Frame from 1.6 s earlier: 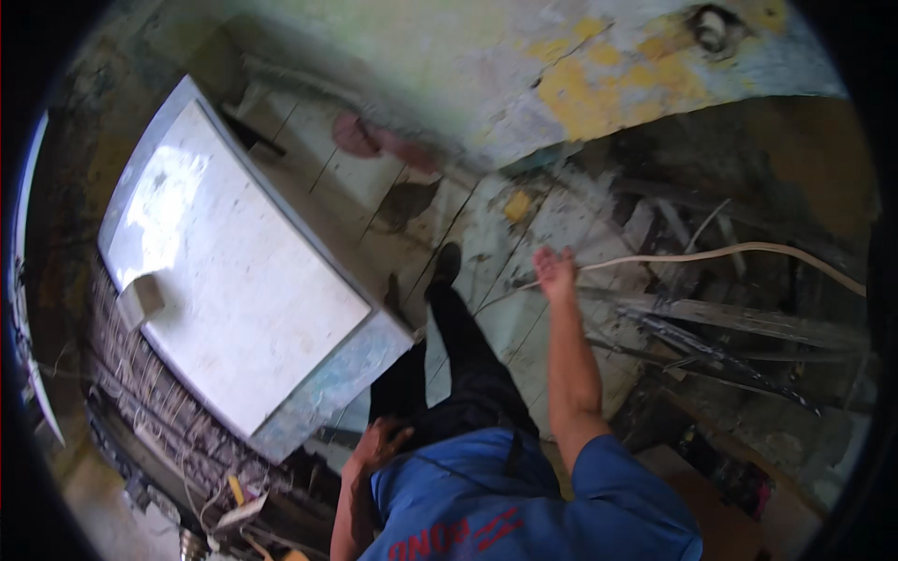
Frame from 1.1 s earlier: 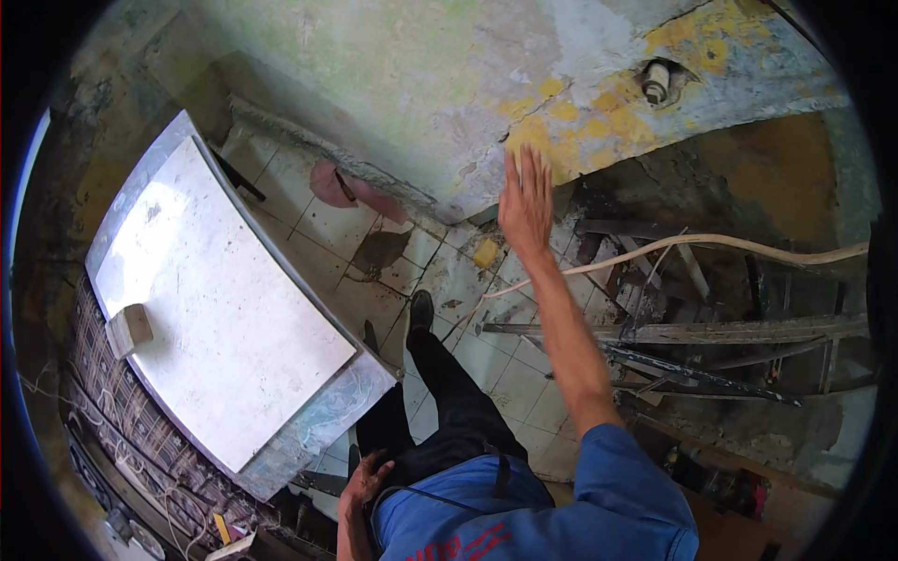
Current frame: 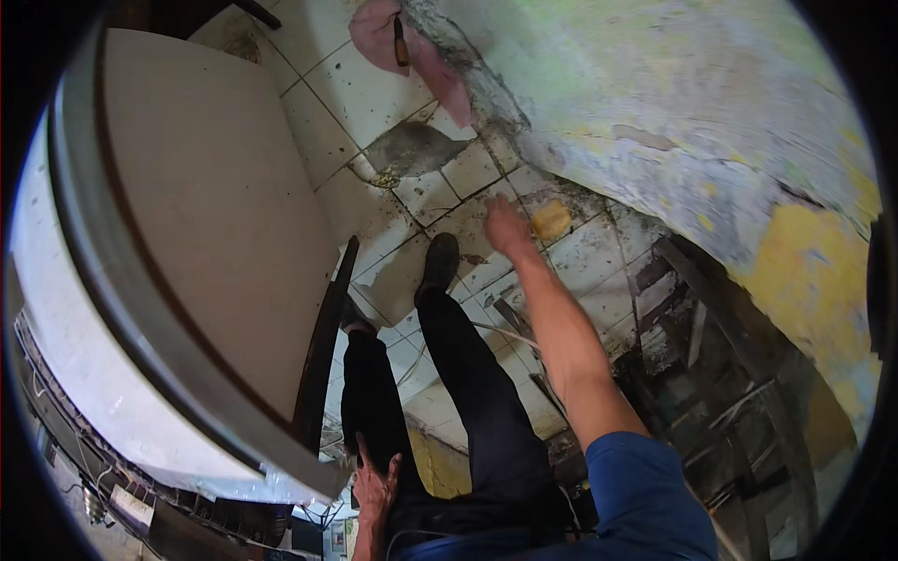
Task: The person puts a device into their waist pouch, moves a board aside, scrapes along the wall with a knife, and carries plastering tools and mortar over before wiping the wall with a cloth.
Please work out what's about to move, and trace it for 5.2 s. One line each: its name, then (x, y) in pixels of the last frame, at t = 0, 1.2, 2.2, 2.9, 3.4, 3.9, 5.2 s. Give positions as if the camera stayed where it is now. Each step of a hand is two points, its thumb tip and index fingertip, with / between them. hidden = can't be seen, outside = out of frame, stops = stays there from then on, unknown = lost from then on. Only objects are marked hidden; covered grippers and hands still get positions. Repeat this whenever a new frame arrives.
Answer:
pink cloth: (414, 56) (414, 56) (415, 58) (423, 137) (475, 199) (456, 147) (456, 147)
wooden-handled knife: (400, 41) (400, 41) (357, 63) (443, 235) (633, 404) (453, 379) (350, 27)
left hand: (401, 459)/(356, 435) (407, 448)/(357, 438) (410, 449)/(367, 440) (394, 454)/(360, 435) (359, 453)/(342, 427) (332, 439)/(318, 412) (396, 437)/(341, 425)
right hand: (492, 218)/(487, 205) (397, 102)/(405, 84) (385, 74)/(396, 64) (470, 264)/(477, 269) (584, 299)/(582, 300) (492, 271)/(506, 265) (402, 81)/(405, 66)

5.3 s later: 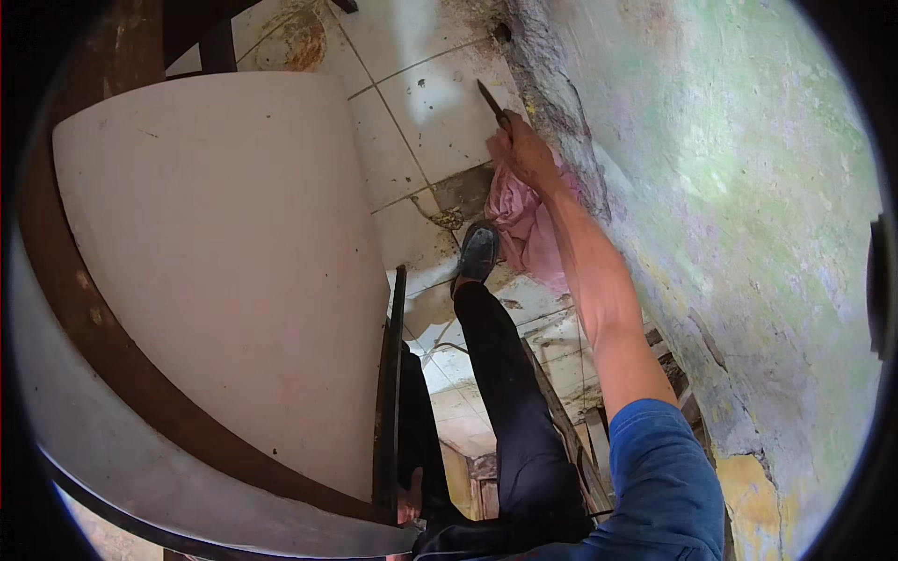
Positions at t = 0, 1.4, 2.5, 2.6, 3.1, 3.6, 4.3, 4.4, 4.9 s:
wooden-handled knife: (497, 109) (467, 117) (525, 42) (516, 42) (509, 218) hidden (136, 468) (139, 491) (155, 526)
left hand: (433, 476)/(384, 458) (428, 470)/(381, 464) (432, 467)/(383, 457) (433, 467)/(386, 459) (426, 462)/(381, 451) (434, 445)/(398, 426) (375, 461)/(376, 442) (374, 457)/(373, 442) (408, 456)/(408, 442)
right hand: (501, 130)/(508, 108) (488, 141)/(490, 118) (516, 56)/(525, 63) (522, 52)/(516, 64) (517, 236)/(518, 232) (616, 473)/(768, 340) (183, 460)/(139, 448) (186, 479)/(127, 469) outside

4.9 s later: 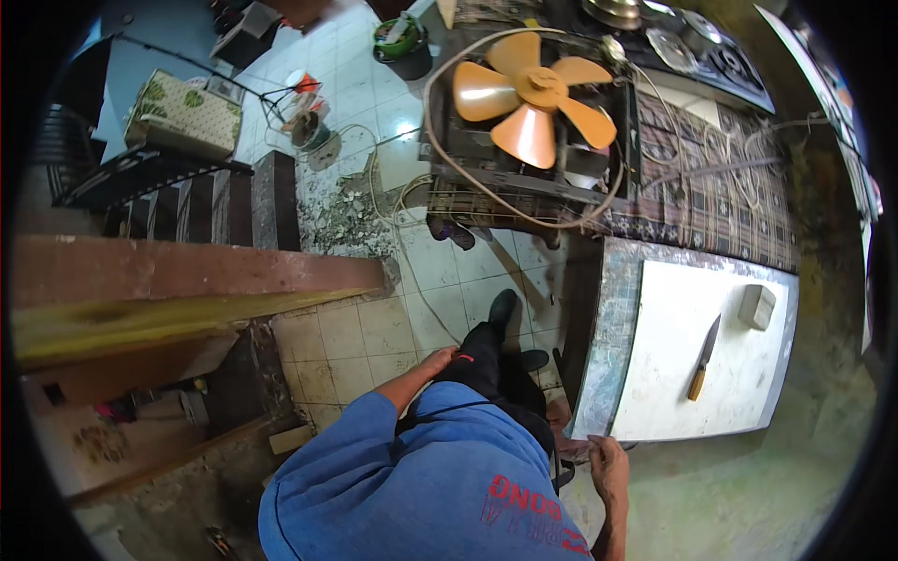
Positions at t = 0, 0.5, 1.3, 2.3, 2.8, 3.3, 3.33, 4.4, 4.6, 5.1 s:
left hand: (459, 354)/(461, 350) (377, 306)/(379, 296) (261, 213)/(260, 206) (277, 180)/(284, 185) (262, 153)/(278, 149) (256, 217)/(269, 226) (261, 222)/(273, 232) (231, 72)/(252, 89) (247, 59)/(274, 73) (230, 107)/(234, 115)
right hand: (595, 446)/(595, 438) (526, 335)/(530, 331) (371, 200)/(382, 197) (281, 65)/(288, 68) (217, 88)/(227, 95) (209, 85)/(222, 90) (209, 87)/(222, 91) (281, 17)/(286, 21) (284, 21)/(291, 27) (246, 67)/(260, 75)

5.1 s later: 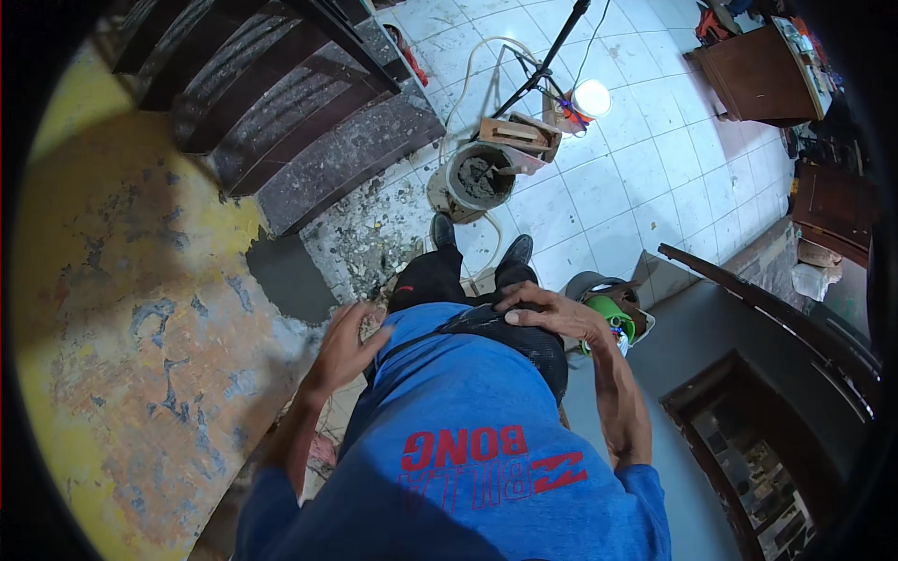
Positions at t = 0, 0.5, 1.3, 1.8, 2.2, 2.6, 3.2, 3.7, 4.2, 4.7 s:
round mortar bucket with trowel: (478, 177) (478, 177) (478, 177) (478, 177) (478, 177) (478, 177) (485, 171) (480, 193) (448, 281) (429, 365)
white rectangular plastic tub: (528, 144) (528, 144) (528, 144) (528, 144) (528, 144) (533, 144) (556, 168) (602, 191) (527, 205) (403, 331)
wooden plastering float: (514, 135) (514, 135) (514, 135) (514, 135) (514, 135) (514, 135) (532, 149) (567, 174) (473, 219) (370, 375)
left hand: (393, 339)/(387, 325) (356, 405)/(359, 409) (435, 337)/(436, 323) (387, 223)/(388, 226) (488, 249)/(489, 230) (509, 226)/(506, 209) (505, 197)/(500, 200) (497, 205)/(488, 216) (481, 289)/(467, 280) (421, 366)/(432, 355)
right hand: (510, 316)/(502, 306) (525, 330)/(511, 317) (508, 438)/(504, 430) (579, 299)/(585, 292) (526, 182)/(525, 170) (554, 163)/(567, 161) (572, 195)/(577, 192) (626, 219)/(630, 213) (570, 222)/(569, 208) (449, 308)/(444, 299)

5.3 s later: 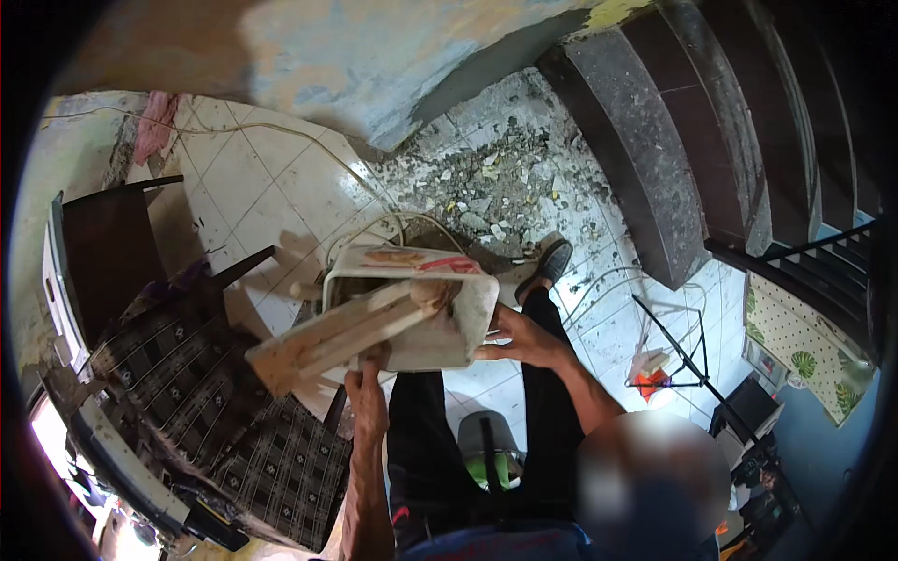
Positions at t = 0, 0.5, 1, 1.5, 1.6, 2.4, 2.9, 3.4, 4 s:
round mortar bucket with trowel: (372, 266) (381, 278) (390, 287) (397, 296) (390, 296) (336, 381) (174, 300) (105, 213) (72, 159)
white rectangular plastic tub: (414, 309) (390, 308) (423, 317) (456, 302) (451, 305) (348, 313) (96, 222) hidden hidden
wooden plastering float: (351, 334) (350, 313) (371, 320) (388, 324) (383, 332) (291, 327) (116, 231) (70, 161) hidden
handful of plaster rubble: hidden hidden (533, 176) (540, 181) (530, 205) (599, 283) (404, 256) (190, 133) (136, 61)
left hand: (368, 356)/(379, 354) (367, 366)/(366, 353) (392, 372)/(393, 362) (416, 363)/(424, 355) (419, 366)/(424, 359) (331, 371)/(359, 355) (132, 271)/(164, 282) (71, 184)/(84, 185) unknown
right hand: (480, 352)/(470, 314) (475, 226)/(475, 197) (526, 199)/(523, 172) (530, 195)/(524, 171) (527, 217)/(525, 189) (585, 308)/(589, 277) (398, 293)/(395, 242) (182, 172)/(202, 128) (130, 76)/(140, 61)

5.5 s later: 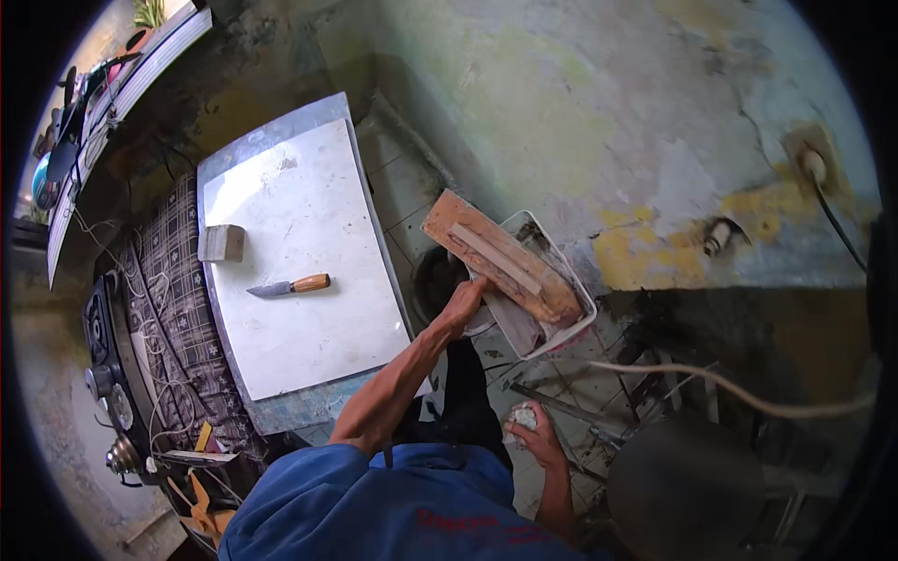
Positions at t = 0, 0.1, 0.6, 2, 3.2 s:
round mortar bucket with trowel: (446, 288) (451, 280) (420, 282) (420, 264) (410, 224)
white rectangular plastic tub: (537, 286) (529, 271) (474, 273) (462, 245) (352, 144)
wooden plastering float: (500, 259) (492, 250) (443, 262) (428, 237) (306, 135)
handful of plaster rubble: (523, 419) (515, 400) (493, 341) hidden hidden
left hand: (489, 287)/(502, 299) (482, 270)/(494, 282) (439, 273)/(441, 287) (437, 256)/(436, 270) (420, 241)/(410, 235)
right hand: (510, 429)/(518, 415) (502, 404)/(509, 390) (483, 335)/(489, 332) (498, 248)/(497, 249) (405, 109)/(395, 105)

